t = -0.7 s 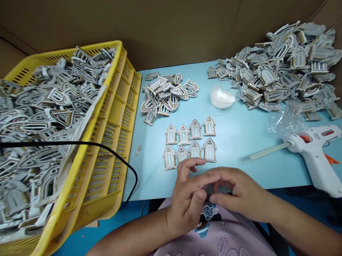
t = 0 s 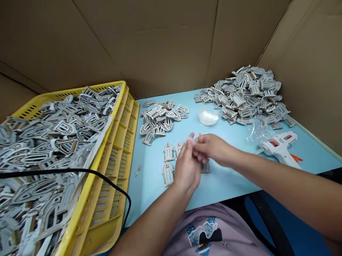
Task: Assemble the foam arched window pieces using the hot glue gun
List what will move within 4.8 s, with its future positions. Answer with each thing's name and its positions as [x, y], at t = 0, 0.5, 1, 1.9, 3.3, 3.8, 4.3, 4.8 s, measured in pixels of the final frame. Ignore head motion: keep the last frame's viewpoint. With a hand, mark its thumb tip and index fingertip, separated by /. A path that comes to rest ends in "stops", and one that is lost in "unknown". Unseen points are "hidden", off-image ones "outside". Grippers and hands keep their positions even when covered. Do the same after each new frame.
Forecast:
white hot glue gun: [280, 147] [284, 149] [287, 151] outside [275, 169] [278, 168] [278, 180] [281, 186]
left hand: [188, 141]/[194, 136] [195, 144]/[195, 138] [205, 150]/[203, 143] [254, 148]/[254, 144] [274, 211]/[250, 175] [278, 216]/[250, 172] [246, 174]/[230, 170] [248, 168]/[231, 171]
right hand: [192, 144]/[195, 150] [208, 109]/[210, 107] [279, 145]/[289, 138] [339, 182]/[322, 166] [286, 200]/[251, 170] [285, 197]/[253, 168] [283, 209]/[257, 176] [280, 214]/[252, 180]

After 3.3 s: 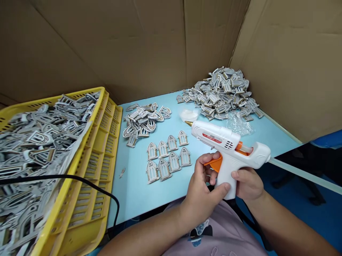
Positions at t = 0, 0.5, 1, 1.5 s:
white hot glue gun: [227, 151] [230, 150] [226, 159] [225, 163]
left hand: [230, 185]/[215, 160] [234, 189]/[216, 158] [204, 157]/[191, 155] [205, 152]/[190, 156]
right hand: [233, 173]/[212, 154] [235, 171]/[216, 153] [233, 180]/[217, 158] [232, 185]/[214, 163]

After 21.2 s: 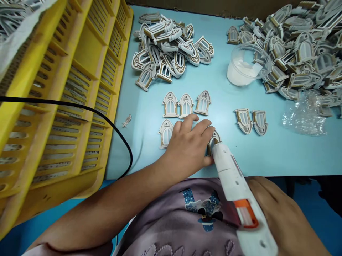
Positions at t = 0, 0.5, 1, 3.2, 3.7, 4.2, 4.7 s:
white hot glue gun: [239, 199] [321, 171] [281, 190] [239, 199] outside [304, 186] [269, 193]
foam arched window piece: [214, 141] [217, 148] [211, 152] [210, 149] [216, 145] [236, 119] [236, 119]
foam arched window piece: [203, 103] [203, 103] [203, 103] [203, 103] [203, 103] [205, 104] [210, 146]
left hand: [212, 154]/[214, 130] [209, 151]/[228, 128] [212, 175]/[212, 125] [211, 164]/[206, 140] [219, 159]/[211, 134] [215, 128]/[209, 123] [213, 161]/[207, 134]
right hand: [241, 210]/[242, 204] [281, 184]/[280, 178] [263, 200]/[257, 187] [240, 212]/[235, 195] [301, 192]/[306, 189] unknown

